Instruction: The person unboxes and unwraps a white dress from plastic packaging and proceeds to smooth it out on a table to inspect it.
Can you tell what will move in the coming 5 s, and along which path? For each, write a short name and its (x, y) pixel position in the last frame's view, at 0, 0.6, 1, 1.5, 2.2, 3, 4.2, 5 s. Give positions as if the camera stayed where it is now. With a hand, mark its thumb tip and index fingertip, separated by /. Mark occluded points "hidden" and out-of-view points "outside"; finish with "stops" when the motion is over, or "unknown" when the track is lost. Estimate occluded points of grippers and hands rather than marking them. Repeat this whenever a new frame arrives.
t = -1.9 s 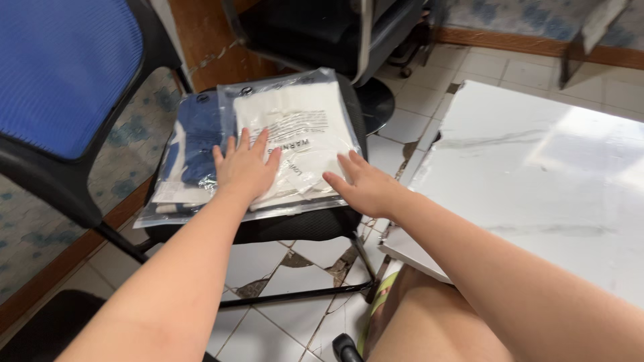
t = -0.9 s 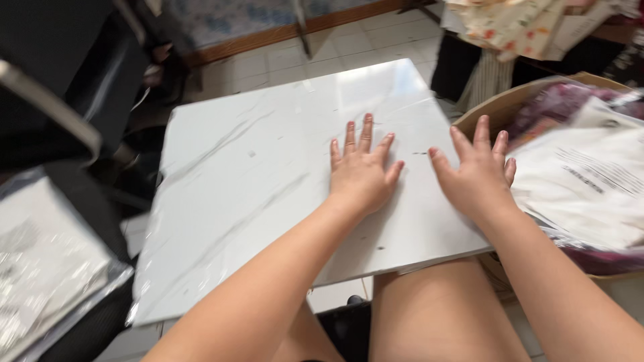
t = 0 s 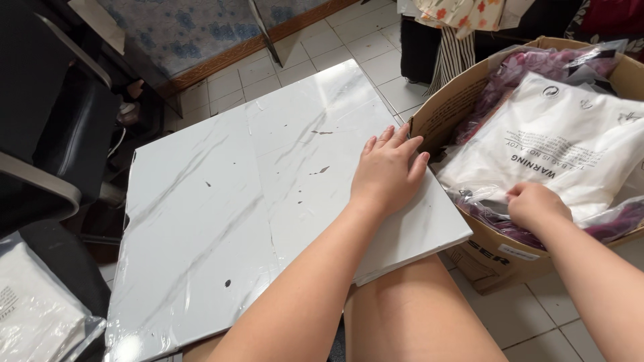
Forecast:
frosted plastic Lovito zip bag: (548, 146) (403, 144) (269, 174) (151, 176) (99, 197) (109, 191) (124, 188) (143, 165)
white button-front dress: (550, 147) (406, 145) (276, 173) (172, 172) (129, 190) (147, 182) (177, 173) (200, 155)
left hand: (423, 156)/(418, 138) (343, 148)/(337, 94) (237, 214)/(239, 206) (207, 208)/(209, 208) (142, 224)/(148, 217) (268, 179)/(266, 174) (202, 220)/(190, 185) (197, 152)/(224, 150)
right hand: (509, 198)/(510, 197) (366, 145)/(363, 140) (289, 223)/(283, 219) (294, 191)/(284, 161) (289, 175)/(284, 167) (279, 181)/(276, 165) (315, 169)/(314, 157) (263, 181)/(261, 147)

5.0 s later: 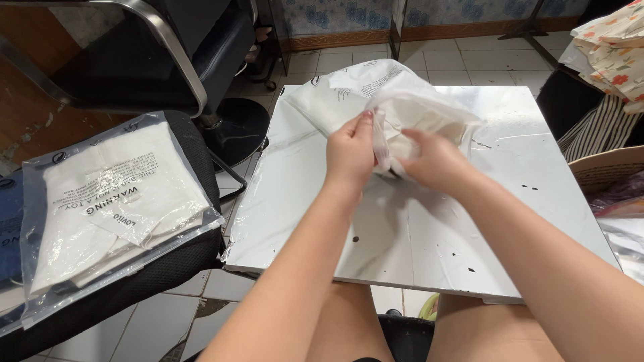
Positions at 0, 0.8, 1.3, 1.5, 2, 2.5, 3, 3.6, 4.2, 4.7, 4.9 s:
frosted plastic Lovito zip bag: (377, 106) (341, 105) (256, 103) (273, 117) (260, 112) (240, 103) (261, 85) (299, 65) (355, 100) (382, 155) (389, 150)
white button-front dress: (392, 116) (363, 108) (413, 121) (407, 148) (426, 133) (425, 127) (393, 155) (390, 164) stops
left hand: (368, 112)/(384, 119) (306, 117)/(354, 118) (253, 104)/(220, 116) (273, 114)/(223, 120) (312, 124)/(290, 117) (250, 112)/(248, 103) (257, 95)/(258, 88) (329, 99)/(331, 82) (255, 115)/(260, 105) (265, 110)/(276, 135) (286, 122)/(294, 133)
right hand: (398, 162)/(404, 130) (355, 130)/(349, 127) (522, 94)/(528, 84) (470, 127)/(469, 108) (377, 143)/(379, 135) (454, 96)/(501, 47) (382, 186)/(399, 149) (379, 93)/(371, 99) (462, 123)/(461, 107) (493, 130)/(475, 132) (495, 107)/(487, 117)

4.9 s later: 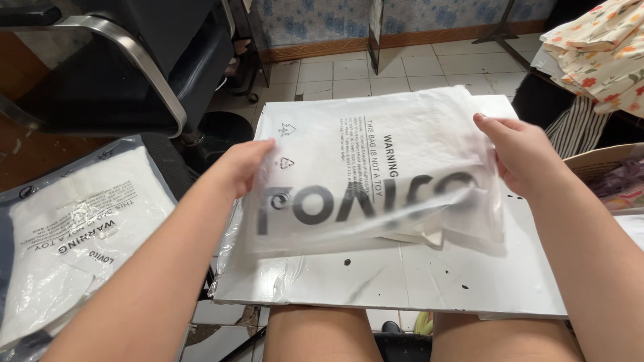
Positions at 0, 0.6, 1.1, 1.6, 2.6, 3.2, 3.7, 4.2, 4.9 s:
frosted plastic Lovito zip bag: (372, 171) (356, 197) (346, 184) (375, 155) (64, 242) outside (62, 248) stops
white button-front dress: (380, 176) (380, 176) (380, 176) (380, 176) (380, 176) (380, 176) (321, 187) (371, 148) (360, 172)
left hand: (272, 141)/(281, 150) (259, 123)/(277, 141) (228, 108)/(255, 114) (286, 144)/(284, 148) (40, 232)/(1, 211) (139, 217)/(122, 202) (342, 196)/(304, 150) (305, 139)/(320, 155) (333, 161)/(340, 117)
right hand: (477, 118)/(470, 127) (451, 118)/(449, 129) (463, 147)/(456, 151) (463, 149)/(472, 133) (215, 195)/(205, 165) (227, 200)/(213, 158) (403, 169)/(413, 140) (459, 133)/(459, 145) (389, 189)/(382, 172)

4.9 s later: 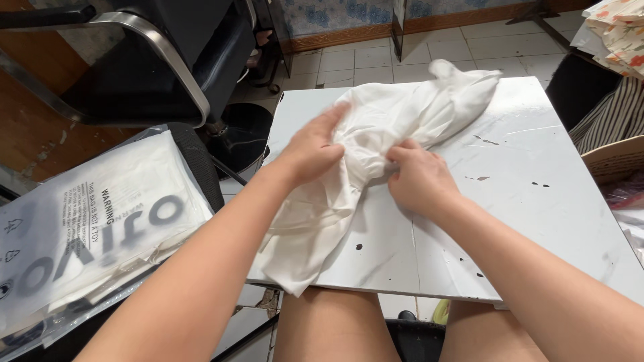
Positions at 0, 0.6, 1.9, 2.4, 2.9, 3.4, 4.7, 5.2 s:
white button-front dress: (367, 156) (392, 198) (375, 166) (420, 32) (383, 200) (405, 210) (405, 245) (404, 242)
left hand: (340, 145)/(347, 101) (381, 176)/(342, 171) (354, 85)/(385, 96) outside (294, 155)/(270, 126) (373, 144)/(357, 119) (403, 170)/(390, 167) (387, 150)/(387, 155)
right hand: (397, 173)/(390, 157) (390, 157)/(416, 147) (389, 174)/(400, 172) (452, 42)/(452, 19) (398, 157)/(392, 136) (408, 189)/(414, 180) (414, 154)/(405, 149) (400, 157)/(404, 148)

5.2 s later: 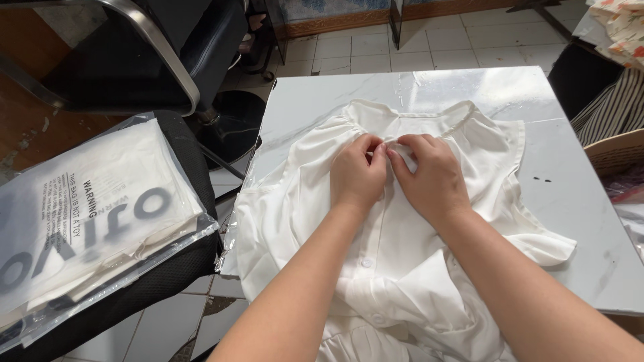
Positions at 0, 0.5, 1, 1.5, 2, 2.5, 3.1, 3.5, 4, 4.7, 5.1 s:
white button-front dress: (397, 241) (395, 247) (394, 249) (397, 253) (395, 252) (397, 251) (396, 254) (406, 237) (400, 229) stops
left hand: (381, 145)/(381, 151) (395, 149)/(391, 157) (381, 143)/(385, 148) (390, 147)/(395, 152) (395, 152)/(396, 158) (391, 144)/(397, 150) (391, 144)/(391, 152) (354, 118)/(360, 126) (389, 132)/(375, 122) (376, 137)/(374, 143) (383, 136)/(376, 143)
right hand: (395, 153)/(400, 143) (407, 140)/(412, 143) (401, 156)/(406, 154) (395, 164)/(403, 164) (401, 164)/(404, 168) (397, 159)/(399, 157) (394, 162)/(397, 163) (429, 134)/(440, 113) (397, 155)/(392, 147) (390, 144)/(392, 139) (393, 142)/(391, 141)

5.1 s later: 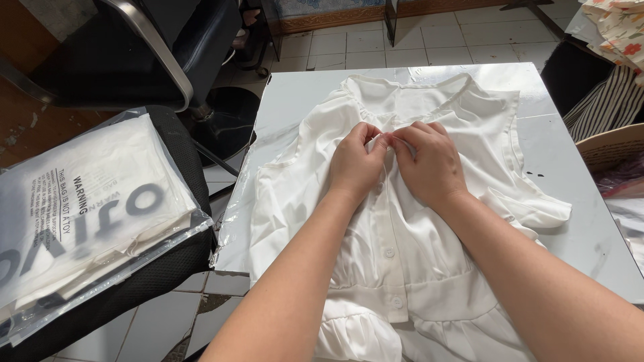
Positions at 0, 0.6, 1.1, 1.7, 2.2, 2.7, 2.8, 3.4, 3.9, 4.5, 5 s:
white button-front dress: (401, 229) (407, 231) (408, 232) (406, 233) (411, 226) (402, 209) (403, 204) stops
left hand: (387, 134)/(379, 141) (388, 138)/(391, 142) (391, 139)/(390, 147) (388, 136)/(385, 144) (378, 124)/(374, 130) (389, 124)/(371, 112) (394, 141)/(376, 132) (384, 143)/(377, 145) (373, 135)/(369, 136) (385, 137)/(375, 147) (382, 132)/(387, 135)
right hand: (397, 140)/(395, 139) (403, 149)/(400, 141) (397, 151)/(400, 147) (392, 154)/(391, 150) (406, 140)/(412, 124) (396, 155)/(388, 139) (400, 148)/(388, 131) (393, 146)/(390, 137) (405, 141)/(401, 134) (395, 139)/(392, 132) (395, 140)/(392, 134)

